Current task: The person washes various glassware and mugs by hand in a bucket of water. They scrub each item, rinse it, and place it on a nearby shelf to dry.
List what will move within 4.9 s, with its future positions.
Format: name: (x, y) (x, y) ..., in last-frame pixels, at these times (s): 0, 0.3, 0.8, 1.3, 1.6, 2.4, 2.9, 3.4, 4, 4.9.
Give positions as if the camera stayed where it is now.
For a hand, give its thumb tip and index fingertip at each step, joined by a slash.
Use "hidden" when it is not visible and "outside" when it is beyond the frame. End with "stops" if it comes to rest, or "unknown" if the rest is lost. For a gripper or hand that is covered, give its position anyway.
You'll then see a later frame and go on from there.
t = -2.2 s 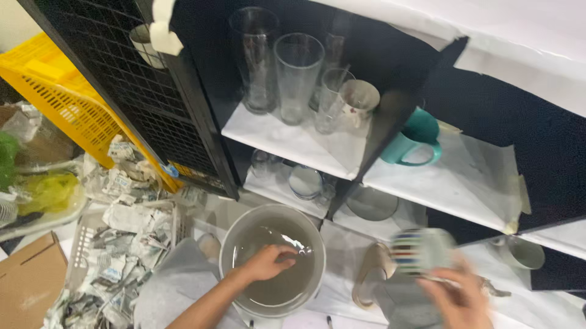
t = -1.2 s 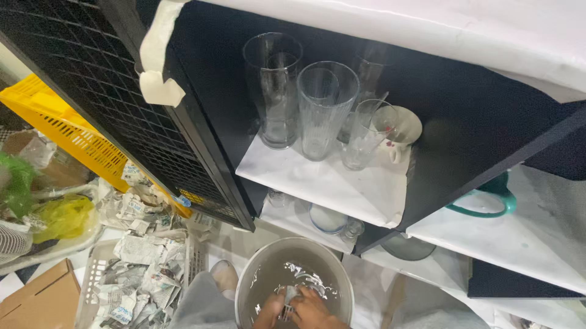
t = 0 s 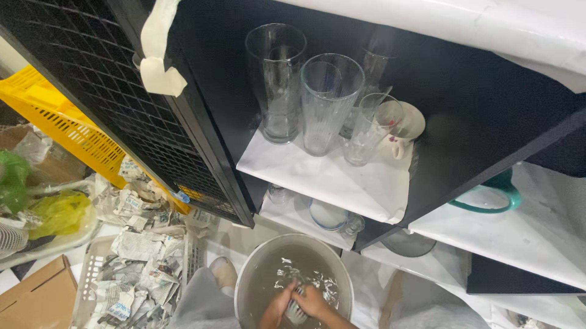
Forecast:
multicolored striped mug: (297, 308) (300, 296) (295, 292) (297, 305) (291, 316) (292, 301) (296, 294) (302, 296) (294, 299) (289, 302)
left hand: (295, 278)/(304, 292) (297, 280)/(302, 273) (279, 277)/(286, 282) (288, 289)/(286, 288) (289, 282)/(295, 291) (291, 284)/(293, 293) (295, 271)/(295, 282) (303, 282)/(306, 285) (289, 275)/(303, 289) (299, 283)/(293, 299)
right hand: (289, 294)/(294, 292) (309, 274)/(302, 281) (294, 277)/(287, 283) (299, 280)/(303, 293) (284, 299)/(283, 303) (295, 282)/(293, 291) (300, 270)/(295, 283) (312, 272)/(301, 285) (289, 281)/(290, 292) (284, 315)/(283, 305)

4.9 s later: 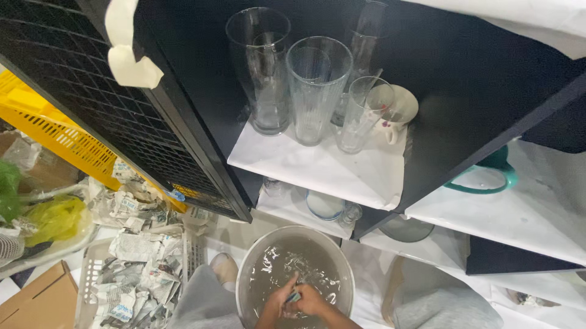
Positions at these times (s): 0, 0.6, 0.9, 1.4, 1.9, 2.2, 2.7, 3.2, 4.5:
multicolored striped mug: (293, 296) (297, 274) (295, 269) (302, 267) (286, 275) (291, 279) (300, 279) (302, 270) (312, 278)
left hand: (301, 276)/(297, 293) (292, 263)/(272, 269) (300, 276)/(281, 253) (307, 286)/(299, 253) (288, 291)/(276, 260) (294, 288)/(274, 269) (293, 276)/(283, 264) (306, 285)/(294, 253) (304, 310)/(319, 274)
right hand: (288, 309)/(286, 299) (295, 290)/(302, 266) (297, 283)/(312, 256) (295, 282)/(302, 262) (293, 297)/(304, 274) (300, 294)/(301, 271) (319, 268)/(318, 269) (306, 273)/(299, 276) (303, 295)/(309, 259)

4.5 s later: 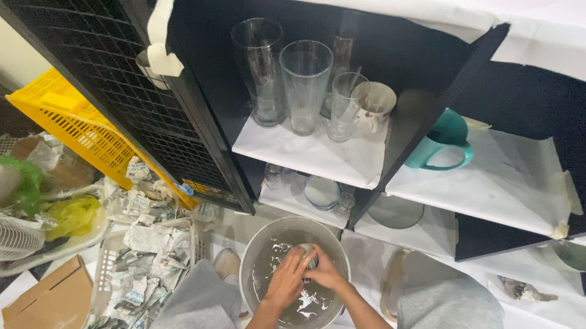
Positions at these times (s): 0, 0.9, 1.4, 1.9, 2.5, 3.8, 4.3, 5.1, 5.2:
multicolored striped mug: (308, 258) (296, 258) (289, 260) (284, 256) (298, 266) (306, 260) (306, 264) (310, 254) (309, 254)
left hand: (300, 286)/(313, 250) (300, 263)/(289, 247) (296, 261)/(280, 246) (287, 249)/(275, 247) (299, 256)/(294, 251) (281, 261)/(279, 251) (284, 254)/(285, 249) (287, 239)/(288, 246) (290, 238)/(295, 247)
right hand: (299, 273)/(306, 242) (290, 277)/(298, 244) (307, 255)/(308, 242) (310, 273)/(309, 254) (290, 285)/(297, 250) (296, 273)/(308, 244) (293, 272)/(307, 251) (295, 262)/(312, 241) (298, 262)/(314, 240)

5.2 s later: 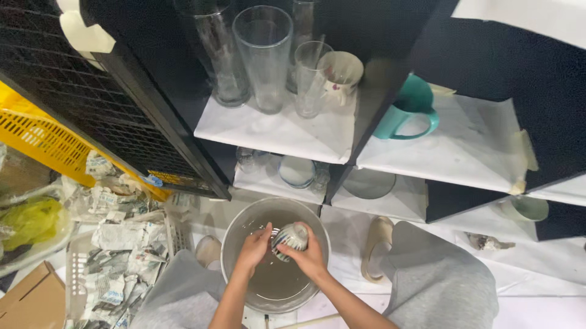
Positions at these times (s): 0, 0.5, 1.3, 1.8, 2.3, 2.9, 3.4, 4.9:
multicolored striped mug: (289, 240) (326, 239) (476, 126) (450, 87) (434, 87) stops
left hand: (269, 225)/(276, 234) (281, 218)/(287, 219) (294, 230)/(292, 219) (295, 229)/(292, 218) (296, 234)/(292, 220) (271, 277)/(283, 254) (315, 225)/(315, 213) (277, 252)/(276, 243)
right hand: (278, 249)/(293, 225) (315, 261)/(342, 215) (451, 132)/(496, 104) (431, 108)/(461, 91) (437, 117)/(469, 81) (302, 282)/(290, 267) (472, 220)/(474, 215) (397, 295)/(392, 280)

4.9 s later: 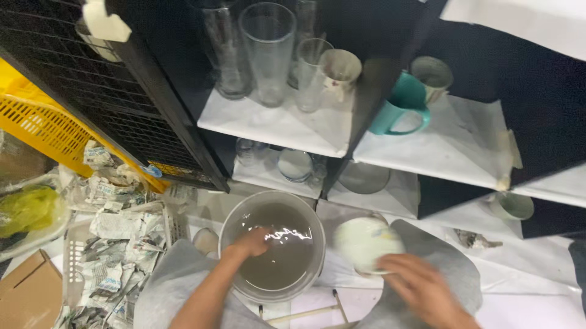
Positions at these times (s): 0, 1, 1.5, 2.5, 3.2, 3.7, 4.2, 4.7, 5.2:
small white patterned bowl: (368, 245) (275, 254) (279, 251) (277, 257) (279, 242) (276, 246) stops
left hand: (274, 242)/(273, 233) (275, 254)/(273, 253) (275, 249)/(275, 245) (271, 229)/(283, 238) (272, 225)/(279, 229) (268, 223)/(279, 236) (269, 227)/(282, 238) (273, 245)/(271, 243) (275, 248)/(267, 252)
right hand: (389, 279)/(384, 265) (288, 264)/(284, 262) (283, 273)/(286, 266) (278, 230)/(281, 243) (285, 222)/(274, 230) (271, 232)/(267, 234) (269, 236)/(276, 239) (276, 238)/(280, 225) (282, 241)/(287, 241)

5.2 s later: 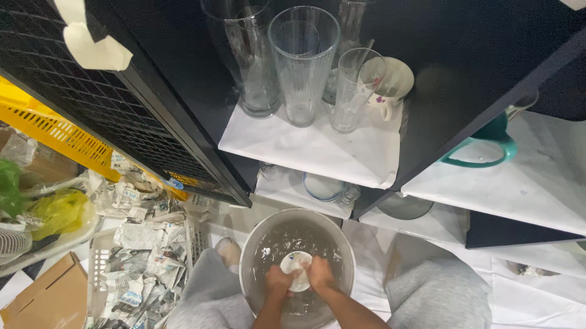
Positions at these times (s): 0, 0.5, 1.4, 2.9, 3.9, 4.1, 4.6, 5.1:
small white patterned bowl: (298, 271) (303, 267) (301, 268) (298, 272) (304, 256) (302, 247) (302, 259) (306, 265)
left hand: (298, 273)/(289, 277) (303, 271)/(303, 269) (299, 274)/(303, 265) (302, 254)/(304, 266) (292, 260)/(292, 246) (291, 260)/(292, 243) (292, 270)/(298, 249) (299, 269)/(298, 255)
right hand: (306, 266)/(312, 265) (306, 273)/(317, 258) (307, 265)/(313, 256) (291, 280)/(290, 276) (302, 277)/(300, 250) (299, 272)/(303, 244) (301, 282)/(298, 254) (302, 292)/(300, 266)

